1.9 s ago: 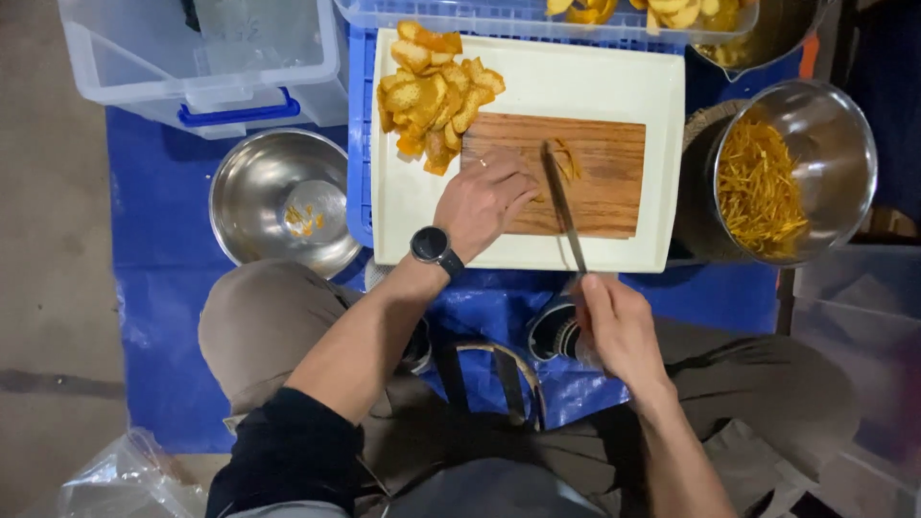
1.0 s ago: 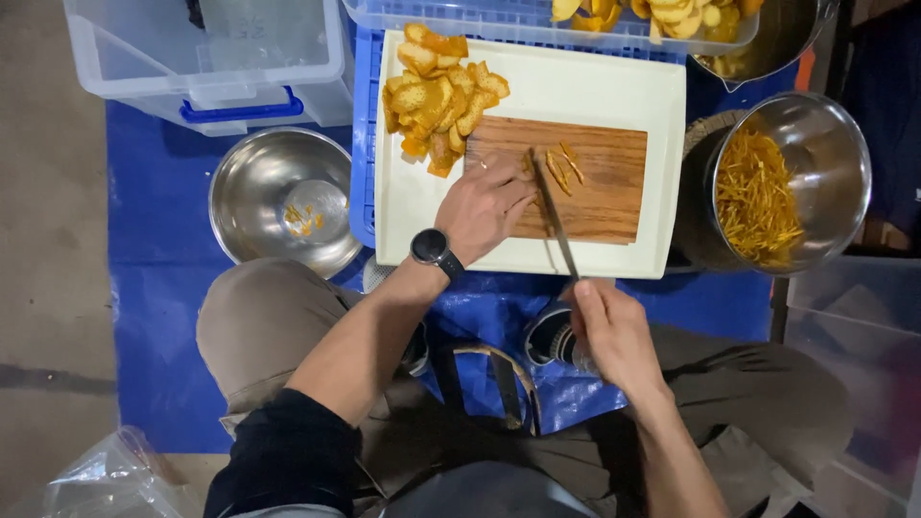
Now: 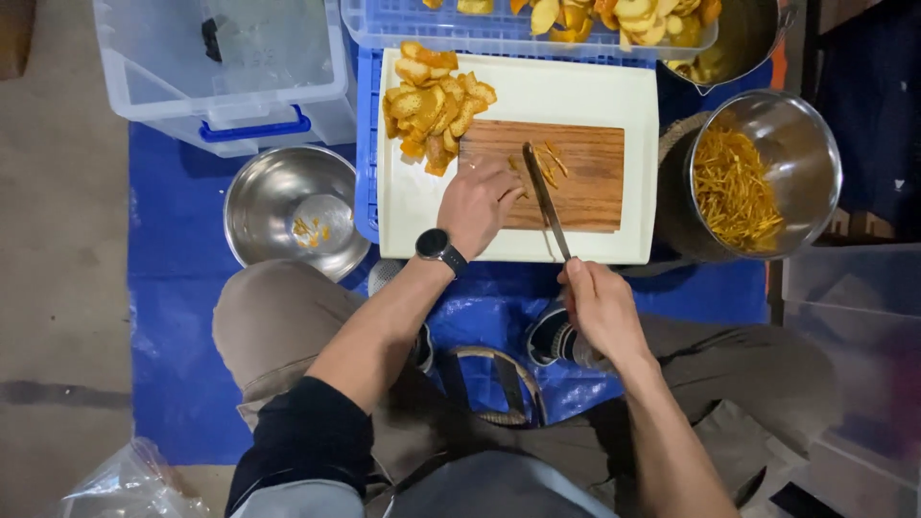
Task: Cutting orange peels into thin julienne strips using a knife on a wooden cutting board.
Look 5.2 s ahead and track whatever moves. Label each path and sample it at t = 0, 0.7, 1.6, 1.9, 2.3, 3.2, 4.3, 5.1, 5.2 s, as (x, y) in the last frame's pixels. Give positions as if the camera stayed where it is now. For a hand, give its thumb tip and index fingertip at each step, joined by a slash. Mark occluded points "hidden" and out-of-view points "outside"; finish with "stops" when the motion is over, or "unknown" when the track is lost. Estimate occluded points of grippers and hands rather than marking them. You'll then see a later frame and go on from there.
bunch of thin orange peel strips: (550, 163) (550, 163) (557, 172) (596, 172) stops
orange peel piece: hidden hidden hidden hidden hidden (419, 114) (526, 168) (530, 183) (532, 184)
left hand: (527, 186)/(521, 187) (521, 182)/(522, 181) (503, 178)/(512, 167) (489, 162)/(497, 152) (517, 198)/(518, 189) (422, 131)/(421, 110) (534, 180)/(527, 178) stops
right hand: (574, 263)/(561, 297) (557, 260)/(554, 298) (590, 261)/(565, 297) (570, 253)/(546, 285) (584, 263)/(565, 289) (584, 268)/(562, 294) (575, 267)/(565, 310) (565, 259)/(559, 295) (564, 245)/(555, 278)

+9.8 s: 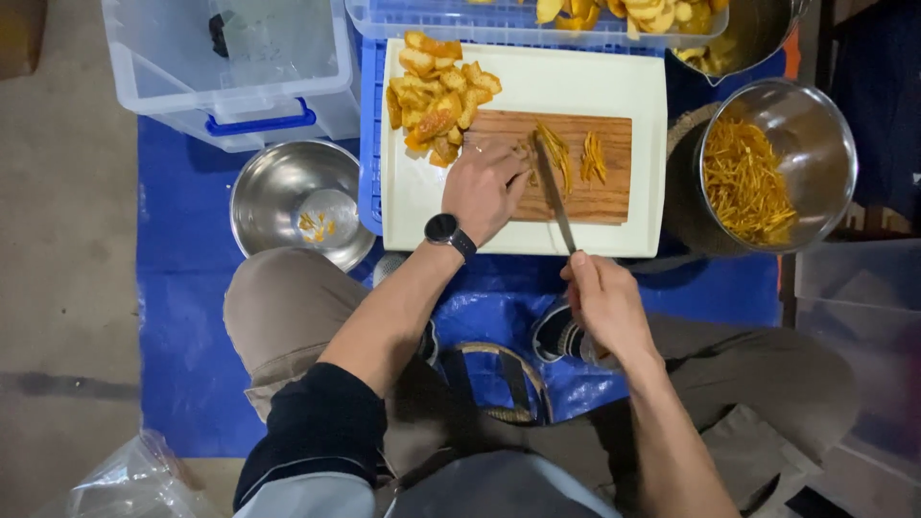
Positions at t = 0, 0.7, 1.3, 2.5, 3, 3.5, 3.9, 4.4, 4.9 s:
kitchen knife with wooden handle: (566, 232) (550, 228) (573, 228) (585, 234) (550, 229) (581, 230) (579, 228) (575, 236) (570, 239)
rounded orange peel piece: hidden hidden hidden hidden hidden hidden (439, 112) (533, 165) (491, 194)
left hand: (528, 171)/(521, 176) (523, 168)/(522, 173) (529, 167)/(526, 176) (549, 182)/(569, 174) (467, 92)/(498, 64) (430, 127)/(450, 93) (438, 118)/(447, 100) (533, 165)/(543, 158) (469, 204)/(486, 192)
right hand: (577, 259)/(559, 290) (561, 257)/(550, 286) (585, 251)/(560, 278) (583, 253)/(592, 271) (562, 237)/(542, 262) (593, 242)/(564, 262) (590, 253)/(565, 271) (584, 259)/(565, 277) (577, 260)/(561, 289)

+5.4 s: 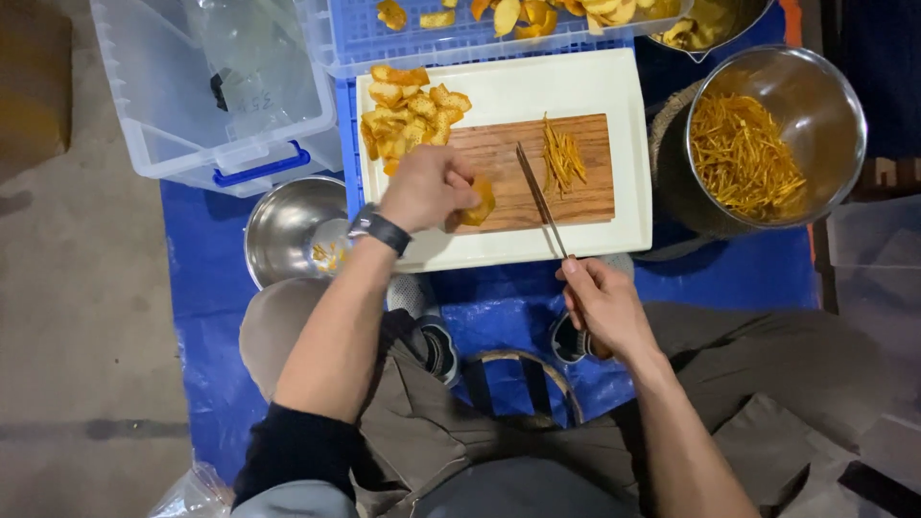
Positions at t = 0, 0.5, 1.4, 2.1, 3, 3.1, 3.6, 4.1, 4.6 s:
rounded orange peel piece: (476, 201) (503, 168) (522, 183) hidden hidden hidden (529, 191) stops
left hand: (474, 210)/(474, 187) (512, 189)/(499, 181) (533, 186)/(527, 181) stops
right hand: (568, 259)/(559, 294) (566, 262)/(554, 289) (578, 254)/(565, 292) (560, 248)/(561, 295) (564, 250)/(557, 285) (570, 265)/(562, 301) (562, 241)/(560, 285) (574, 263)/(565, 299) (573, 269)/(566, 308)

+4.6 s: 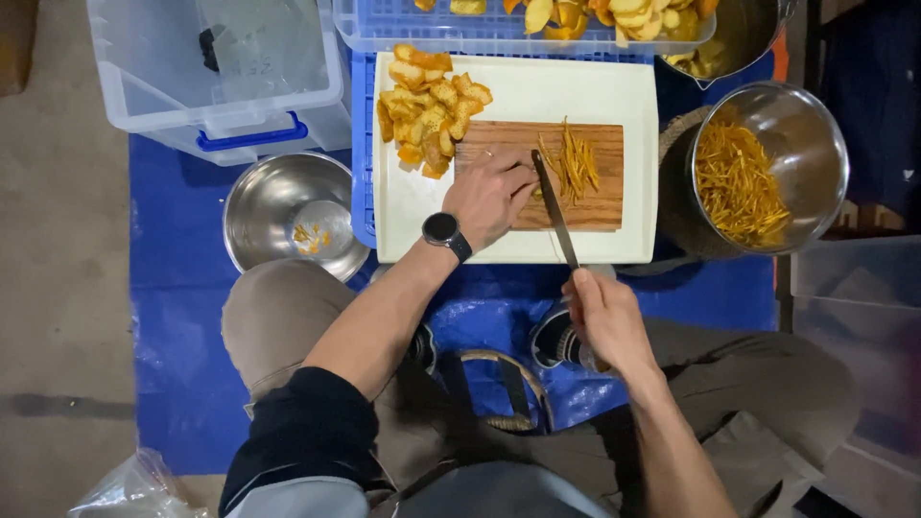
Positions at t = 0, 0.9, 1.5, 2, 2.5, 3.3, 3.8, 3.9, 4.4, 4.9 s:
kitchen knife with wooden handle: (568, 252) (558, 236) (559, 231) (562, 240) (557, 244) (562, 246) (553, 236) (559, 252) (562, 245) (558, 243)
rounded orange peel piece: (537, 190) (535, 189) (534, 186) (534, 190) (526, 181) (530, 183) (524, 176) stops
right hand: (576, 273)/(562, 311) (564, 260)/(550, 289) (566, 255)/(558, 287) (575, 263)/(563, 312) (560, 272)/(559, 305) (575, 271)/(561, 312) (564, 258)/(553, 289) (564, 276)/(560, 315) (570, 268)/(570, 312) (565, 265)/(561, 308)

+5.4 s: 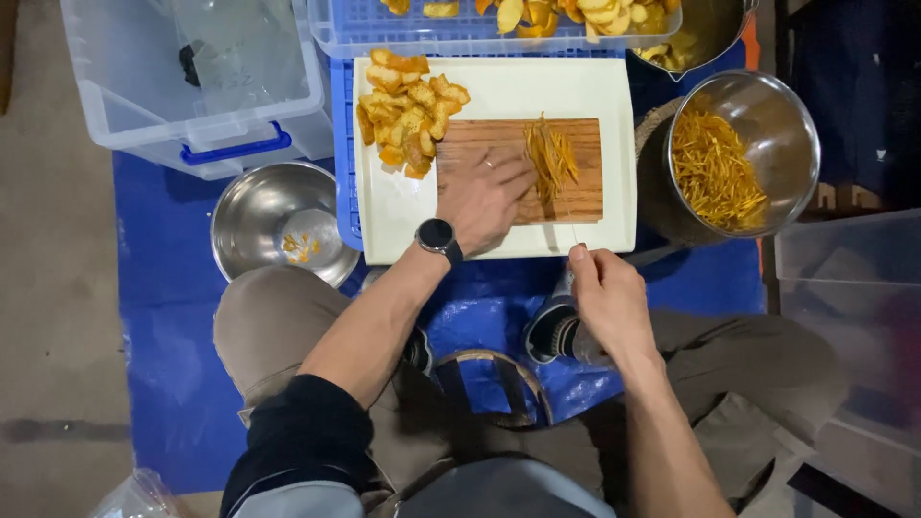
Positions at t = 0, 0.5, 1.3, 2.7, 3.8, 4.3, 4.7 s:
kitchen knife with wooden handle: (573, 230) (560, 246) (577, 238) (560, 255) (550, 254) (531, 249) (516, 231)
oblong orange peel piece: hidden hidden (405, 77) (489, 184) (503, 178) (496, 177) (495, 177)
left hand: (520, 192)/(532, 183) (534, 174)/(547, 184) (397, 92)/(402, 64) (466, 195)/(464, 181) (500, 182)/(500, 178) stops
right hand: (580, 250)/(570, 278) (555, 274)/(581, 281) (591, 250)/(571, 275) (567, 272)/(557, 307) (562, 272)/(550, 308) (543, 267)/(538, 310) (530, 242)/(531, 279)

